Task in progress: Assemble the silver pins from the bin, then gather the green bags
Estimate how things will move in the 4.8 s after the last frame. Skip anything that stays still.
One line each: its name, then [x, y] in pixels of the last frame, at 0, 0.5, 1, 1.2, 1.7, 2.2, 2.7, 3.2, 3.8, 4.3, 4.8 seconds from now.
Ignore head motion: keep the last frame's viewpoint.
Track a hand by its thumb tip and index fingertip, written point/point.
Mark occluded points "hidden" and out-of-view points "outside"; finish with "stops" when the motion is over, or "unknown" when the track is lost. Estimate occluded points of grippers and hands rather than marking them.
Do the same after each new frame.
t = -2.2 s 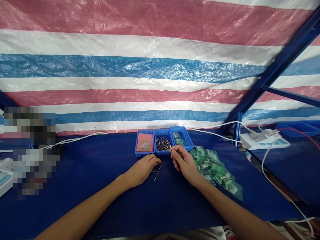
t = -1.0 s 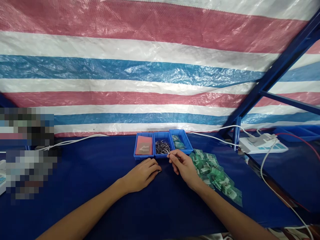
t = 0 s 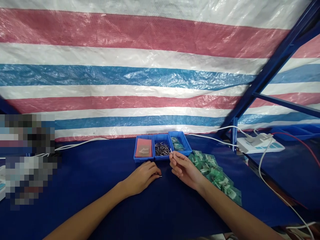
silver pin: [171, 151] [173, 151] [169, 153] [169, 152] [173, 150] [172, 151] [167, 157] [168, 153] [170, 154] [170, 154] hidden
right hand: [173, 155]/[172, 158] [173, 155]/[173, 156] [171, 156]/[170, 157] [172, 155]/[169, 157] [174, 152]/[172, 155] [173, 152]/[172, 154] [167, 159]/[168, 159] [171, 156]/[168, 157] [171, 155]/[170, 156] [170, 155]/[172, 162] [167, 164]/[166, 167]

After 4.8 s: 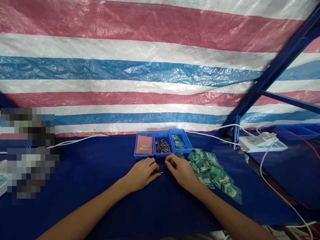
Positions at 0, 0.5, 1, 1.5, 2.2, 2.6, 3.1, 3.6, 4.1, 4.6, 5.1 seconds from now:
right hand: [167, 162]/[166, 164] [162, 172]/[163, 174] [165, 166]/[165, 167] [164, 169]/[164, 170] stops

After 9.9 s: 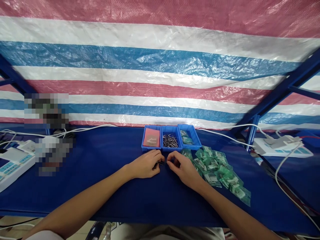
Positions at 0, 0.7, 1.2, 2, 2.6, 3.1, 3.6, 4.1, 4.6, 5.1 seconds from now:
silver pin: hidden [168, 159] [169, 160] [174, 150] [174, 152] [172, 154] [170, 154] [170, 158] [172, 152] [173, 154]
left hand: [157, 165]/[165, 163] [157, 165]/[164, 164] [159, 165]/[163, 165] [164, 166]/[166, 165] stops
right hand: [169, 162]/[168, 162] [171, 156]/[171, 158] [173, 153]/[176, 159] [176, 151]/[172, 149] [175, 151]/[173, 156] [172, 155]/[172, 156] [172, 154]/[170, 157] [169, 159]/[171, 160] [173, 154]/[171, 156] [171, 156]/[174, 157]

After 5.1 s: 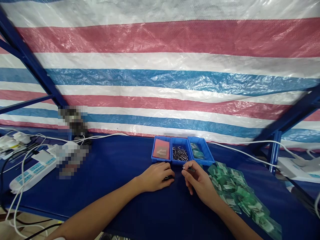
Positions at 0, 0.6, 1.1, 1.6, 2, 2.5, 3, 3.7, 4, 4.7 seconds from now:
silver pin: [184, 168] [184, 163] [189, 163] [174, 177] [172, 179] [174, 174] [177, 168] [180, 165] [182, 163] [184, 164]
left hand: [174, 181]/[173, 178] [174, 180]/[174, 178] [175, 183]/[172, 178] [172, 188]/[169, 176] [170, 180]/[168, 178] [171, 177]/[169, 178] [170, 178]/[174, 176] [171, 179]/[170, 177] [171, 180]/[169, 177] [170, 180]/[167, 178]
right hand: [183, 170]/[185, 171] [187, 166]/[184, 164] [190, 161]/[190, 168] [178, 176]/[178, 178] [176, 179]/[176, 181] [179, 175]/[179, 178] [181, 170]/[183, 175] [183, 167]/[181, 167] [185, 166]/[182, 166] [186, 165]/[182, 166]

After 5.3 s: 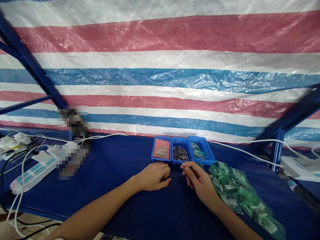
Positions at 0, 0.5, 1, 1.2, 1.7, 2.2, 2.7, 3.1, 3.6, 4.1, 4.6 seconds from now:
left hand: [170, 181]/[164, 179] [171, 181]/[164, 180] [172, 181]/[168, 179] [172, 181]/[168, 179] [172, 181]/[168, 179] [173, 181]/[169, 179] [174, 183]/[170, 179] stops
right hand: [185, 167]/[181, 168] [182, 170]/[183, 172] [187, 166]/[183, 169] [187, 166]/[185, 168] [185, 165]/[186, 171] [186, 164]/[187, 168] [186, 164]/[182, 165] [176, 180]/[174, 182] [178, 178]/[178, 181] [180, 176]/[181, 180] [180, 174]/[179, 178]

